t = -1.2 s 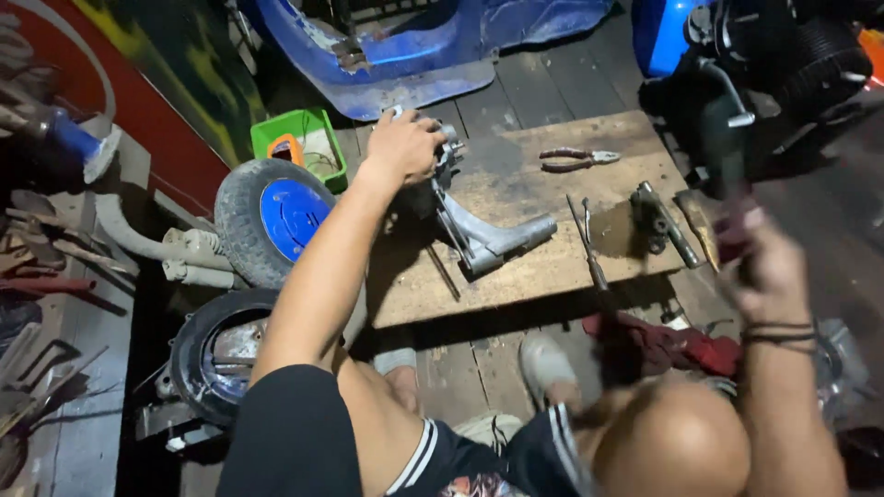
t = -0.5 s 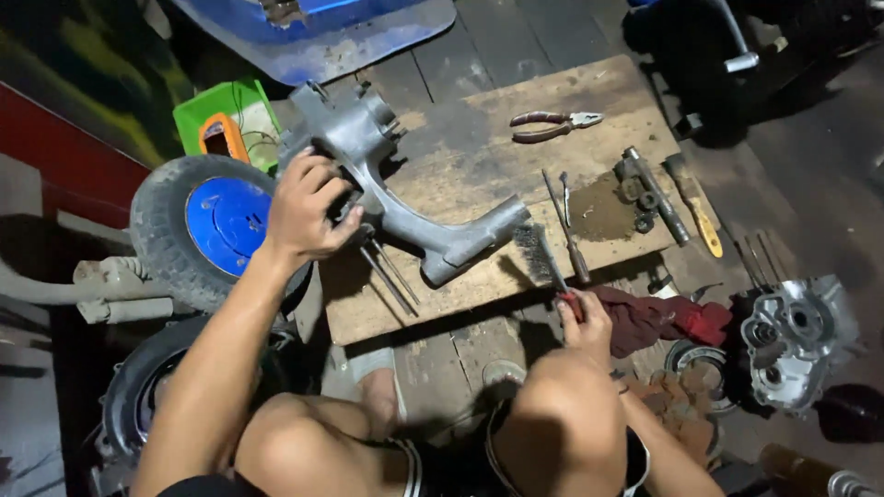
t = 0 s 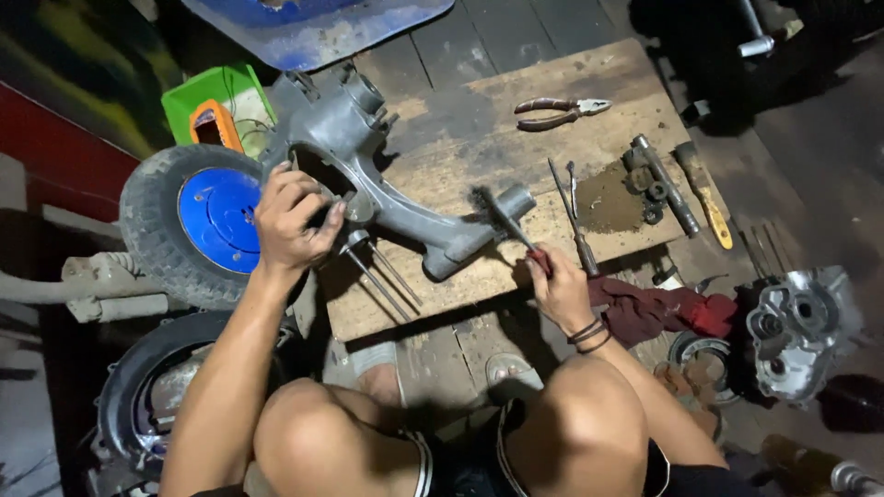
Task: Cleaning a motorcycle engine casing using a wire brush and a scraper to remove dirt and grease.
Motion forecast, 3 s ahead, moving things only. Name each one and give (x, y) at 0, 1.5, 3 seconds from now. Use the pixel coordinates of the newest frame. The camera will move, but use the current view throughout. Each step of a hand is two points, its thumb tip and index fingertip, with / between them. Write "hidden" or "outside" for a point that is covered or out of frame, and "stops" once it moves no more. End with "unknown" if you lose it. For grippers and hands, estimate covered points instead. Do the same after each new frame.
wire brush with red handle: (512, 229) (532, 240) (507, 211)
right hand: (528, 262)/(535, 247) (554, 275)/(559, 263) (530, 250)/(539, 239)

